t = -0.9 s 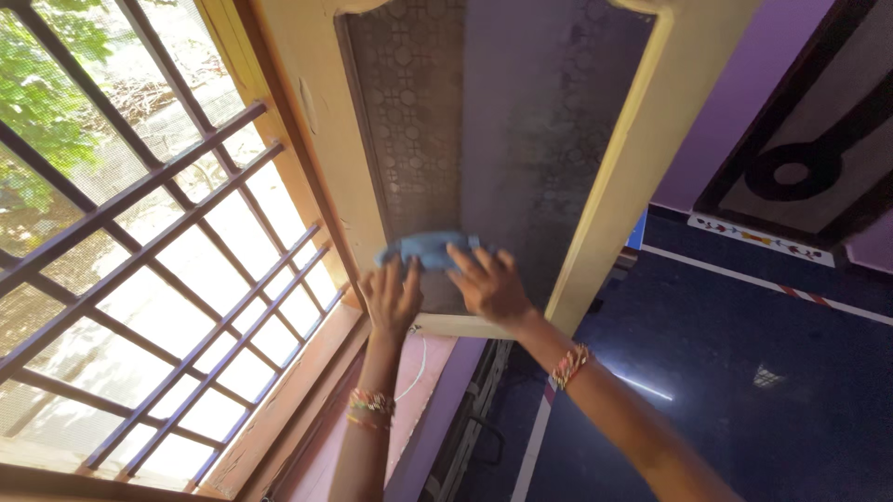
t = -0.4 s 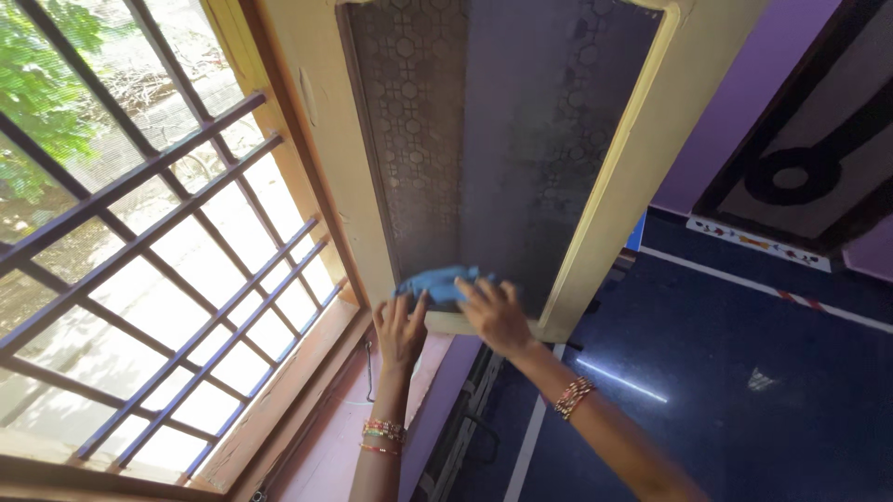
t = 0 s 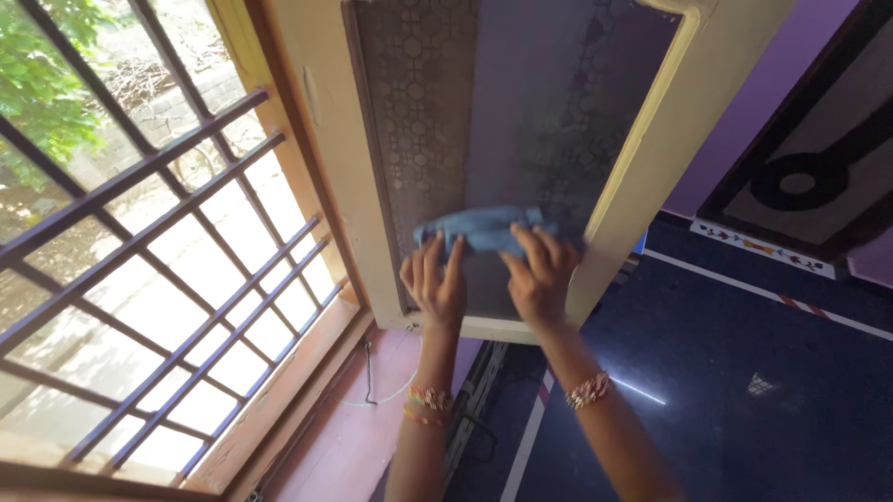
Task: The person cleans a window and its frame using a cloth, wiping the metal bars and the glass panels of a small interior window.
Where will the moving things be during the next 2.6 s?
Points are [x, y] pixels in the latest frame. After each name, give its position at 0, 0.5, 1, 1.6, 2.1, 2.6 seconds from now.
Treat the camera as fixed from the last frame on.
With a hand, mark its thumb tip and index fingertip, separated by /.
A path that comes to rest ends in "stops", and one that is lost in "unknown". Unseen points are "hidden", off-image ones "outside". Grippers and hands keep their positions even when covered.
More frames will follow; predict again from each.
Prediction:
blue cloth: [486, 230] [485, 315] [511, 241] [492, 308] [543, 99] [507, 254]
left hand: [446, 259]/[456, 235] [455, 324]/[461, 315] [487, 254]/[495, 237] [472, 322]/[477, 309] [490, 134]/[512, 95] [478, 272]/[487, 254]
right hand: [516, 261]/[503, 250] [503, 334]/[496, 328] [542, 289]/[528, 266] [521, 336]/[509, 326] [567, 172]/[564, 145] [522, 279]/[523, 274]

